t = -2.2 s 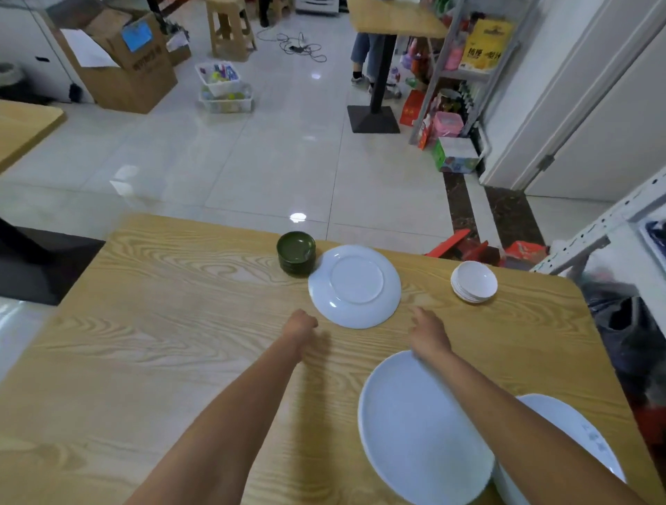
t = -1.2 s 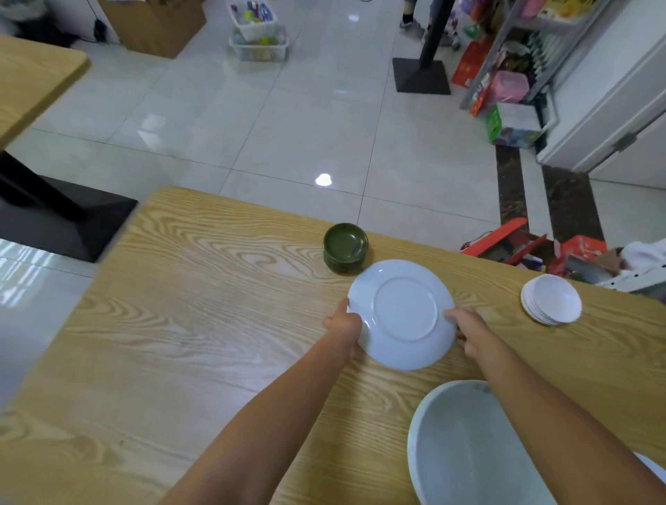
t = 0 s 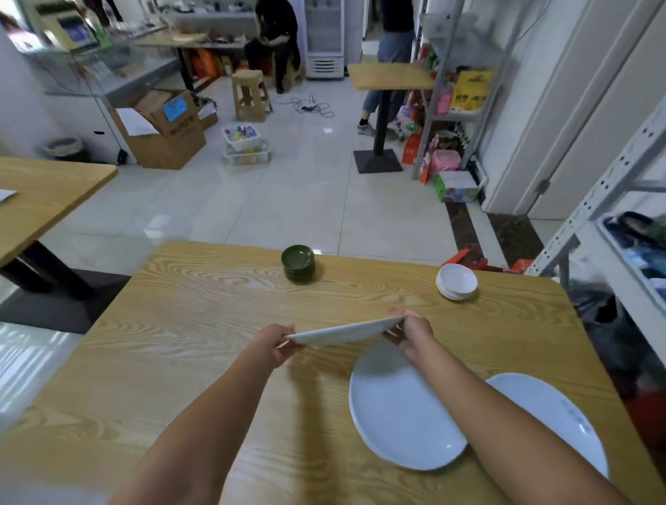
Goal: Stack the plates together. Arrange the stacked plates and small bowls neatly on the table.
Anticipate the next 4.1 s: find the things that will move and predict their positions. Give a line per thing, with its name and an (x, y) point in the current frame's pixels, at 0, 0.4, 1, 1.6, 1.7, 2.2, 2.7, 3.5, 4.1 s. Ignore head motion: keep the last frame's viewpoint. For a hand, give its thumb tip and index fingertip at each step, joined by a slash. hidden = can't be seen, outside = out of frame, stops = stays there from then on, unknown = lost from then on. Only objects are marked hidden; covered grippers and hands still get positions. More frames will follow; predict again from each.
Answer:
single white plate: (346, 332) (479, 389) (557, 468) (454, 407) (442, 404) (417, 401) (413, 399) (410, 398) (409, 387)
left hand: (293, 338)/(294, 330) (418, 381)/(420, 368) (501, 433)/(494, 425) (404, 380)/(405, 383) (392, 379)/(394, 380) (372, 378)/(373, 379) (369, 372)/(370, 374) (356, 397)/(327, 388) (175, 483)/(136, 458)
right hand: (396, 320)/(389, 310) (536, 387)/(526, 377) (640, 491)/(619, 462) (524, 401)/(514, 393) (507, 395)/(498, 387) (476, 387)/(467, 382) (474, 390)/(463, 386) (477, 395)/(478, 391) (311, 395)/(320, 373)

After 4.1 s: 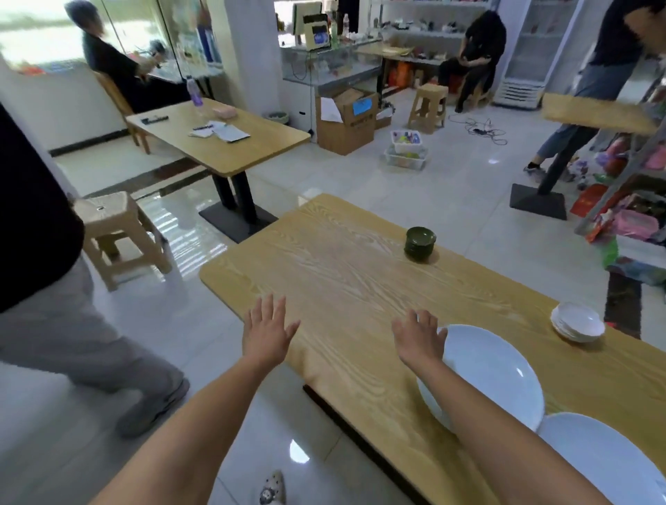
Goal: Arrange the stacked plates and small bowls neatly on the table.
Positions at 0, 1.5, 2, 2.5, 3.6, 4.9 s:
single white plate: (487, 377) (487, 377) (487, 377) (487, 377) (487, 377) (474, 374)
stack of large white plates: (483, 385) (483, 385) (483, 385) (483, 385) (483, 385) (466, 379)
left hand: (296, 316)/(281, 293) (291, 172)/(297, 161) (336, 157)/(350, 147) (392, 158)/(410, 152) (485, 214)/(511, 220) (513, 369)/(511, 385)
right hand: (397, 319)/(408, 313) (310, 229)/(316, 236) (332, 217)/(336, 227) (376, 215)/(377, 227) (400, 253)/(393, 268) (438, 345)/(437, 346)

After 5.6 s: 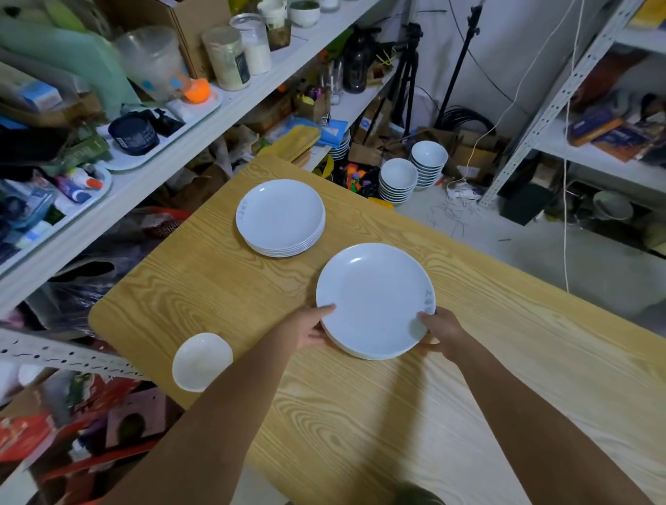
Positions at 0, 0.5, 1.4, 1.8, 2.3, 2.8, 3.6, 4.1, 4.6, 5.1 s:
single white plate: (376, 299) (396, 316) (601, 479) outside outside outside outside outside outside outside
stack of large white plates: (376, 305) (395, 322) (590, 479) outside outside outside outside outside outside outside
left hand: (339, 308)/(332, 309) (343, 280)/(354, 312) (559, 417)/(535, 442) outside/(520, 498) outside outside outside outside outside outside
right hand: (419, 316)/(413, 313) (439, 314)/(436, 314) (653, 450)/(630, 451) outside outside outside outside outside outside outside

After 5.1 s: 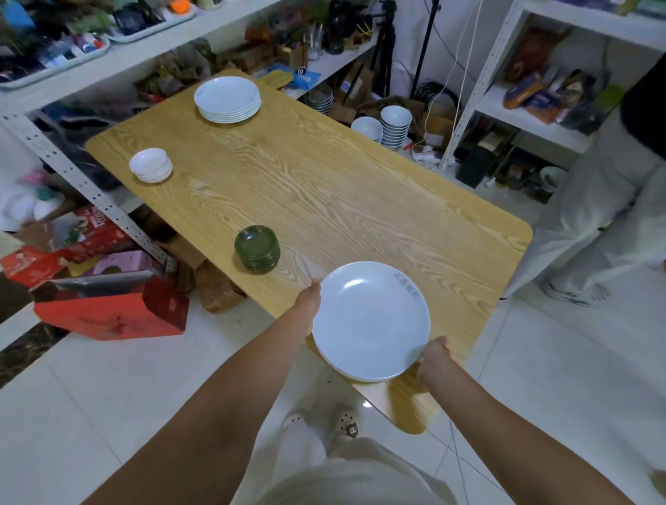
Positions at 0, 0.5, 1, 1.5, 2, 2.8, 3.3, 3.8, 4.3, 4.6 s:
single white plate: (370, 321) (377, 327) (375, 327) (379, 328) (372, 342) stops
stack of large white plates: (370, 326) (378, 331) (376, 331) (380, 332) (370, 346) stops
stack of medium white plates: (228, 99) (228, 99) (228, 99) (228, 99) (228, 99) (228, 99) (228, 99) (229, 101) (231, 131) (230, 135)
left hand: (318, 278)/(327, 293) (304, 296)/(319, 304) (313, 342)/(341, 339) (306, 331)/(345, 338) (47, 285)/(64, 290) (125, 111)/(135, 129) (182, 88)/(188, 110) (200, 91)/(202, 101) (203, 107)/(209, 126) (207, 104)/(223, 132)
right hand: (445, 337)/(425, 349) (434, 328)/(427, 346) (398, 267)/(393, 288) (386, 259)/(399, 282) (307, 197)/(318, 221) (259, 116)/(263, 134) (251, 108)/(259, 123) (238, 114)/(253, 119) (255, 132)/(260, 132) (250, 123)/(256, 137)

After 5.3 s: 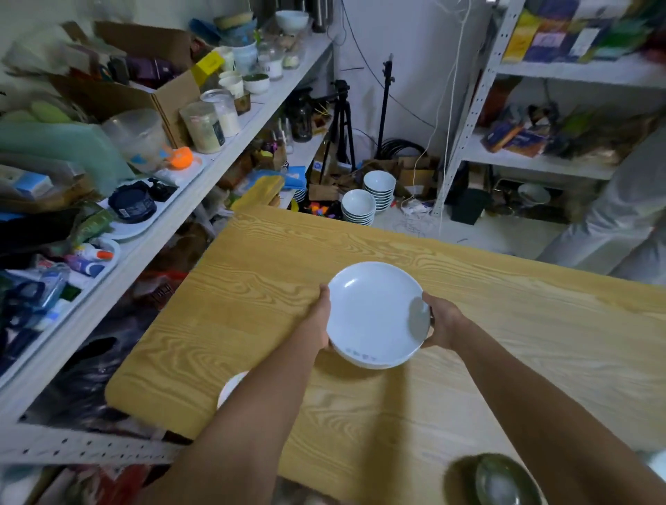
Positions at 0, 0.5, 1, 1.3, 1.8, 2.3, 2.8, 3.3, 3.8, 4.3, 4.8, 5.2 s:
stack of medium white plates: (377, 314) (519, 377) (663, 487) outside (626, 463) (578, 412) (530, 420) (531, 492) outside outside outside (561, 501)
stack of small green bowls: (506, 482) (506, 482) (506, 482) (506, 482) (506, 482) (486, 481) (403, 438) stops
left hand: (324, 279)/(349, 307) (449, 339)/(480, 363) (570, 453)/(604, 474) (565, 491)/(607, 495) outside (495, 479)/(459, 473) (402, 436)/(411, 459) (452, 468)/(479, 483) outside outside outside outside
right hand: (418, 295)/(413, 303) (569, 349)/(559, 354) outside outside/(657, 463) (663, 456)/(652, 440) (617, 414)/(611, 401) (566, 417)/(566, 402) (550, 465)/(540, 435) (542, 464)/(519, 433) (543, 436)/(535, 419) (555, 428)/(544, 428) (540, 424)/(536, 424)

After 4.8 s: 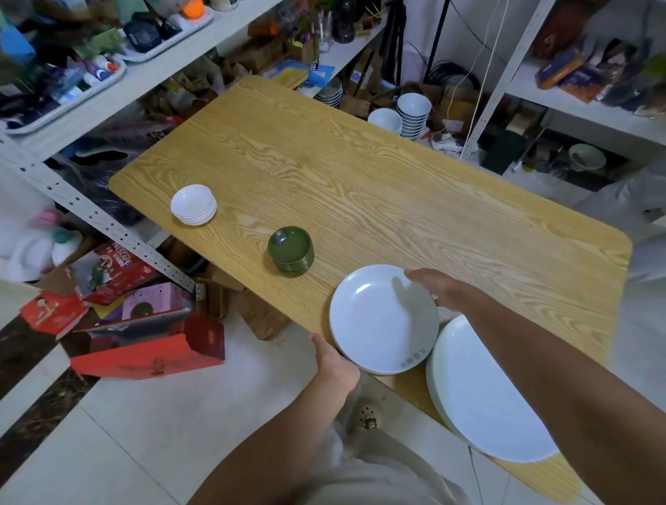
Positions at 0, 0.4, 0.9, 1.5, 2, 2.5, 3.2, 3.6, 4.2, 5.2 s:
single white plate: (491, 394) (491, 394) (491, 394) (491, 394) (492, 383) (498, 381) stops
stack of large white plates: (487, 397) (487, 397) (487, 397) (487, 397) (489, 385) stops
stack of medium white plates: (384, 319) (385, 317) (382, 318) (384, 304) stops
stack of small white bowls: (194, 204) (194, 204) (194, 204) (194, 204) (194, 204) (194, 204) (194, 204) (194, 203) (206, 219) (223, 225)
left hand: (317, 326)/(341, 326) (316, 325)/(344, 324) (319, 321)/(341, 325) (465, 300)/(456, 297) (493, 305)/(468, 313) (339, 241)/(332, 212) (179, 195)/(166, 172) (181, 180)/(187, 197) (196, 209)/(202, 214) (254, 239)/(260, 249)
right hand: (404, 270)/(405, 278) (397, 268)/(403, 277) (410, 267)/(409, 281) (593, 410)/(567, 414) (566, 406)/(540, 405) (505, 292)/(520, 282) (228, 194)/(247, 183) (177, 172)/(213, 200) (204, 213)/(213, 212) (312, 230)/(319, 243)

